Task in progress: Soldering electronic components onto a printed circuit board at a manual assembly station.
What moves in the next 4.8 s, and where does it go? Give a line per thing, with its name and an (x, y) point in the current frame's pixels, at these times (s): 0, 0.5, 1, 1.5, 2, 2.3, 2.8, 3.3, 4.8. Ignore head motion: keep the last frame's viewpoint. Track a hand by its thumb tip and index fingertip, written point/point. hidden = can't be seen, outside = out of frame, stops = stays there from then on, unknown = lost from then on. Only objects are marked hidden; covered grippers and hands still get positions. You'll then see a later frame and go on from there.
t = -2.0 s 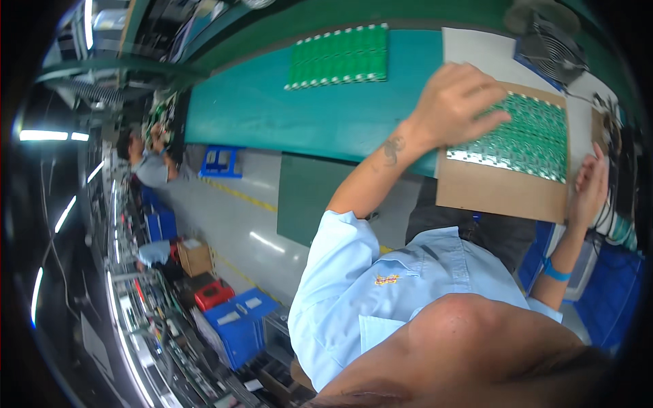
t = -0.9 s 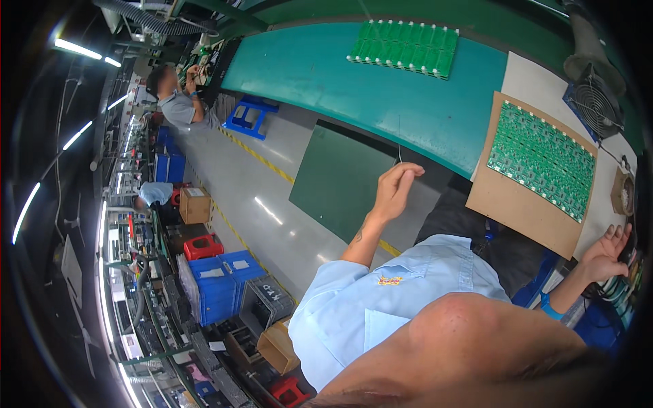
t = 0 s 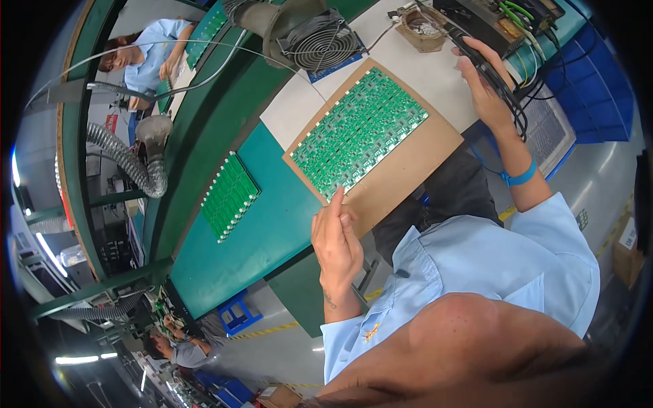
black soldering iron: (475, 58) (461, 113) (465, 96) (455, 95) (456, 95) (457, 90) (460, 81) (458, 81) (436, 93)
long silver solder wire: (276, 63) (294, 57) (270, 100) (328, 97) (309, 83) (307, 91) (304, 103) (358, 61) (210, 165)
left hand: (350, 220)/(332, 189) (429, 185)/(405, 108) (446, 188)/(415, 113) (435, 197)/(408, 124) unknown
right hand: (460, 62)/(463, 39) (442, 159)/(457, 113) (451, 133)/(462, 95) (450, 136)/(458, 94) (453, 139)/(459, 94) unknown

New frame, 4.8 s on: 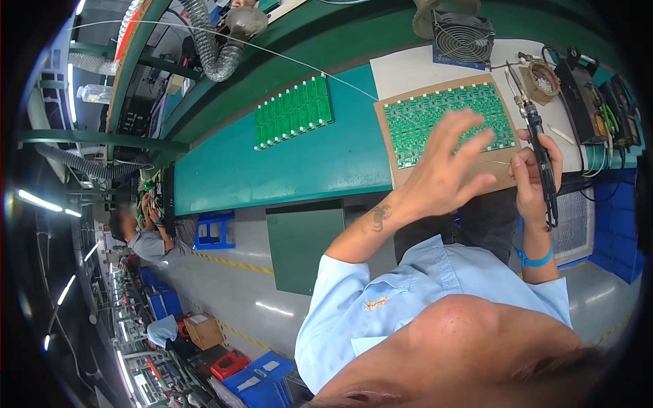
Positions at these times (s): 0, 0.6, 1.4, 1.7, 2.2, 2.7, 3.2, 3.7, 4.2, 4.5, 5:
black soldering iron: (535, 133) (533, 136) (541, 157) (524, 159) (520, 160) (531, 156) (528, 157) (543, 159) (557, 174) (557, 182) (531, 142)
long silver solder wire: (314, 67) (310, 100) (315, 111) (374, 118) (353, 109) (365, 107) (379, 114) (399, 102) (370, 78) (372, 72) (323, 120)
left hand: (484, 174)/(487, 131) (417, 126)/(387, 90) (442, 156)/(445, 151) (451, 149)/(453, 147) (452, 146)/(453, 144) (468, 162)/(470, 160) (478, 174)/(479, 172) (478, 159)/(481, 155) (483, 138)/(483, 137) (488, 134)/(488, 132) (431, 136)/(431, 135)
right hand: (515, 160)/(535, 130) (512, 165)/(532, 130) (513, 183)/(534, 149) (499, 193)/(522, 158) (494, 193)/(518, 159) (503, 187)/(529, 156) (508, 179)/(528, 155) (523, 180)/(542, 154) (548, 185)/(561, 162) (546, 191)/(555, 170) (517, 152)/(526, 128)

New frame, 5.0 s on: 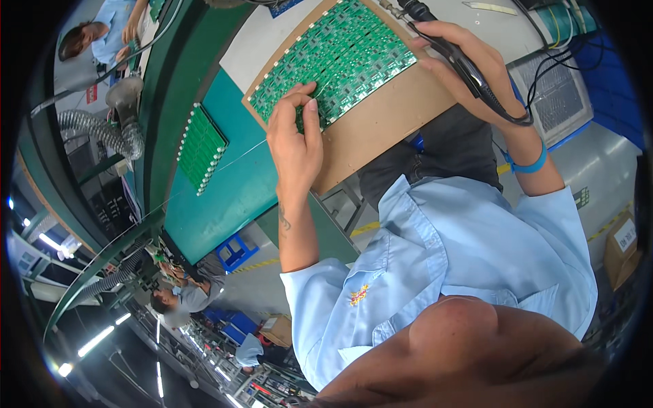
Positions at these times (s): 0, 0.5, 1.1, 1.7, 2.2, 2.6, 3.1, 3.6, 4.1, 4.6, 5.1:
black soldering iron: (442, 43) (435, 44) (433, 39) (434, 47) (490, 59) (513, 113) (496, 111) (492, 109) (491, 109) (489, 111) (498, 117)
long silver solder wire: (196, 184) (204, 181) (210, 175) (193, 149) (189, 117) (180, 92) (189, 98) (191, 92) (191, 92) (195, 103) (189, 101)
left hand: (313, 104)/(312, 103) (319, 114)/(317, 113) (320, 109)/(319, 109) (371, 81)/(370, 73) (374, 69)/(374, 65) (378, 58)/(376, 59) (379, 60)/(378, 60) (379, 61)/(377, 61) (380, 60)/(378, 62) (386, 62)/(385, 59) (385, 63)/(384, 60)
right hand: (429, 65)/(421, 29) (417, 63)/(408, 27) (427, 65)/(416, 31) (427, 69)/(414, 37) (475, 83)/(478, 45) (500, 128)/(506, 95) (485, 124)/(488, 96) (479, 121)/(481, 93) (477, 120)/(480, 94) (475, 124)/(478, 97) (485, 129)/(488, 101)

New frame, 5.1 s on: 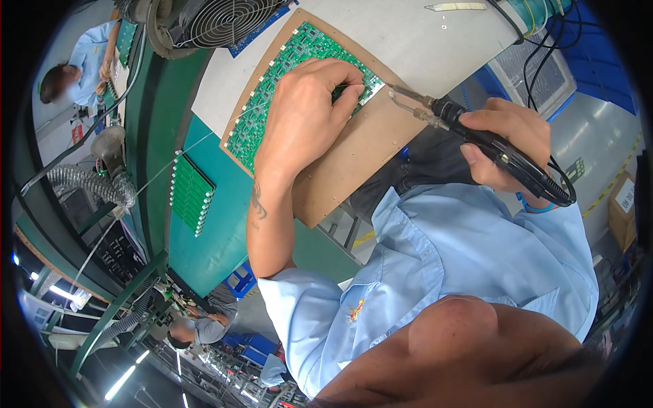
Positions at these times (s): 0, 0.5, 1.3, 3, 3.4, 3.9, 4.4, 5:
black soldering iron: (474, 133) (464, 142) (448, 143) (436, 116) (440, 154) (434, 154) stops
long silver solder wire: (165, 166) (163, 192) (164, 186) (158, 191) (163, 194) (163, 189) (169, 196) (170, 194)
left hand: (351, 90)/(350, 87) (340, 101)/(340, 98) (345, 105)/(345, 99) (322, 119)/(321, 118) (323, 112)/(327, 107) (324, 114)/(328, 106) (328, 113)/(330, 108) (334, 113)/(335, 108)
right hand: (462, 146)/(462, 118) (453, 153)/(450, 127) (439, 155)/(434, 129) (427, 131)/(413, 102) (434, 162)/(423, 142) (428, 163)/(417, 140) stops

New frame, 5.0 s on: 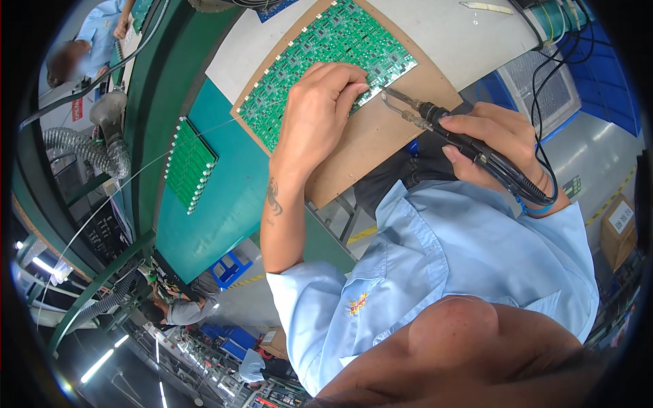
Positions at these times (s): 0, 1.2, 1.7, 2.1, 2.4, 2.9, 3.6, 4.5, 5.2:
black soldering iron: (459, 139) (449, 149) (444, 148) (443, 148) (445, 150) (458, 138) (490, 21) (433, 157) (430, 158)
long silver solder wire: (171, 151) (171, 155) (174, 149) (182, 154) (183, 156) (180, 150) (167, 152) (181, 155) (185, 151)
left hand: (361, 87)/(363, 83) (344, 104)/(347, 100) (345, 104)/(347, 100) (350, 106)/(353, 102) (350, 108)/(353, 105) (348, 107)/(351, 103) (325, 111)/(325, 107) (333, 118)/(335, 111) (336, 115)/(340, 111)
right hand: (451, 148)/(444, 121) (442, 157)/(434, 134) (436, 157)/(428, 133) (434, 158)/(426, 133) (436, 159)/(428, 135) (448, 148)/(442, 121) (471, 32)/outside (428, 167)/(416, 143) (426, 168)/(413, 144)

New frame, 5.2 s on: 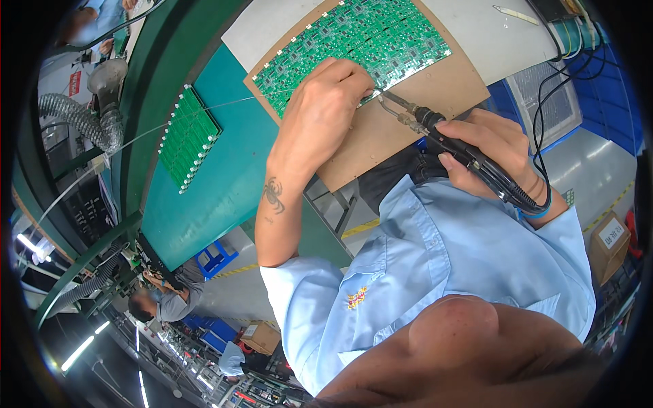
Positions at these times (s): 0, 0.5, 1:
black soldering iron: (455, 145) (454, 147) (472, 136)
long silver solder wire: (189, 114) (187, 113) (156, 141)
right hand: (448, 155)/(441, 128) (447, 159)/(442, 130) (465, 141)/(464, 112)

